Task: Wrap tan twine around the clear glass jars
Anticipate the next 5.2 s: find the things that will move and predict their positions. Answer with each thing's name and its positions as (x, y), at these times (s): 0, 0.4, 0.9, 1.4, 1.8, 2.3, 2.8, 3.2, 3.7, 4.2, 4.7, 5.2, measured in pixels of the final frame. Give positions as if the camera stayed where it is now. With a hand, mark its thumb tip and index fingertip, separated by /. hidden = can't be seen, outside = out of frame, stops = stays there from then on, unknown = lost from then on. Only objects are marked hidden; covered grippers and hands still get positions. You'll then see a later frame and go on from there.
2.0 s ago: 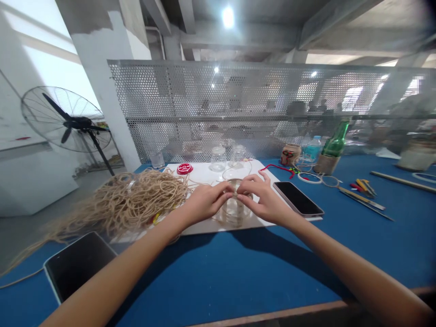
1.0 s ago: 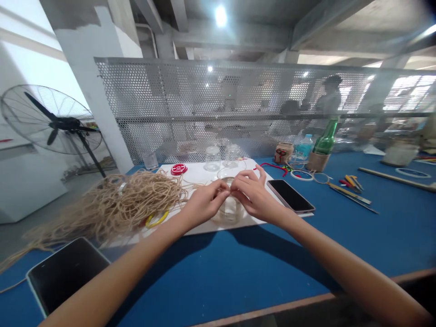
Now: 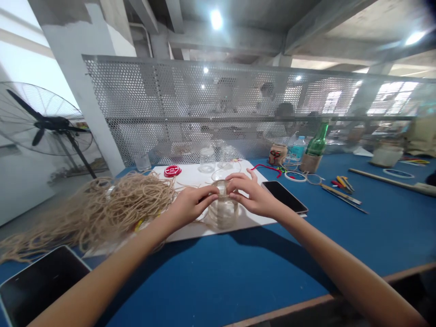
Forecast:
left hand: (216, 197)/(219, 196) (217, 196)/(219, 196) (218, 196)/(221, 188) (214, 194)/(216, 189) (218, 194)/(218, 192) (214, 194)/(221, 185) (212, 193)/(217, 189) (218, 193)/(221, 193) (214, 192)/(221, 184) (218, 195)/(220, 193) (220, 195)/(224, 195) (220, 197)/(219, 196)

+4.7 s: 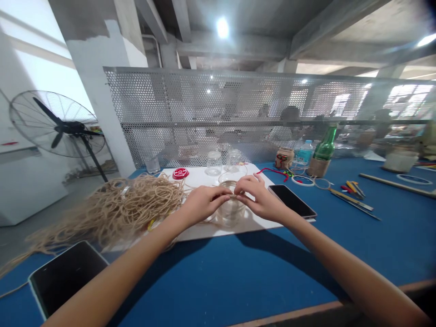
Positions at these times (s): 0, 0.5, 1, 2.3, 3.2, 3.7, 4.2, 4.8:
strand of tan twine: (233, 195) (232, 196) (231, 194) (216, 189) (211, 193) (205, 165) (215, 145) (234, 152)
left hand: (229, 197)/(233, 197) (229, 199)/(228, 198) (225, 197)/(232, 193) (203, 183)/(208, 182) (204, 195)/(196, 201) (178, 148)/(183, 151) (197, 148)/(201, 147) (177, 159)/(177, 159)
right hand: (238, 197)/(238, 199) (237, 197)/(238, 198) (237, 196)/(237, 198) (230, 198)/(226, 195) (232, 193)/(231, 196) (230, 194)/(232, 197) (220, 163)/(216, 176) (307, 139)/(296, 138)

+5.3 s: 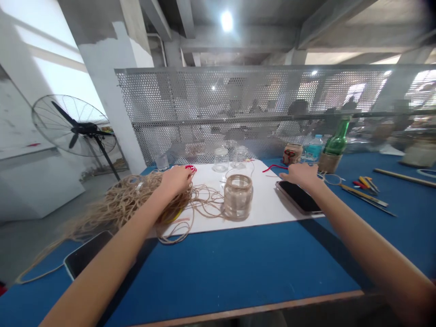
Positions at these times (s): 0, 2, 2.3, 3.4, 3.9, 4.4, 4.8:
strand of tan twine: (238, 175) (222, 176) (218, 160) (208, 118) (178, 125) (262, 160) (234, 149)
left hand: (191, 176)/(190, 176) (193, 177)/(189, 181) (212, 158)/(210, 163) unknown

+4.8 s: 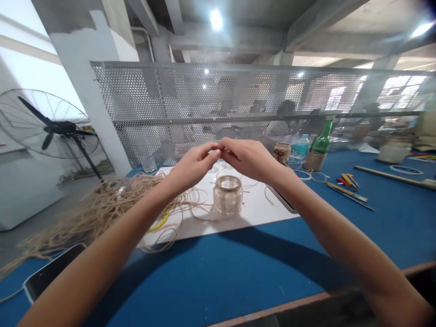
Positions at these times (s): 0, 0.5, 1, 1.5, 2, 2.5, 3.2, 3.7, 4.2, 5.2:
tangled pile of tan twine: (123, 204) (123, 204) (123, 204) (123, 204) (123, 204) (123, 204) (123, 204) (117, 208) (113, 193) (142, 212)
strand of tan twine: (221, 150) (211, 164) (218, 172) (225, 189) (225, 190) (218, 190) (209, 179) (227, 186) stops
left hand: (224, 154)/(228, 156) (199, 164)/(202, 163) (218, 172)/(214, 179) (222, 192)/(220, 194) (220, 191)/(218, 193) (202, 187)/(198, 192) (174, 155)/(177, 161) (164, 206)/(170, 193) (111, 168)/(128, 163) (171, 179)/(167, 178)
right hand: (221, 156)/(221, 159) (225, 167)/(230, 173) (221, 173)/(225, 177) (232, 192)/(230, 195) (231, 191)/(231, 196) (241, 190)/(238, 194) stops

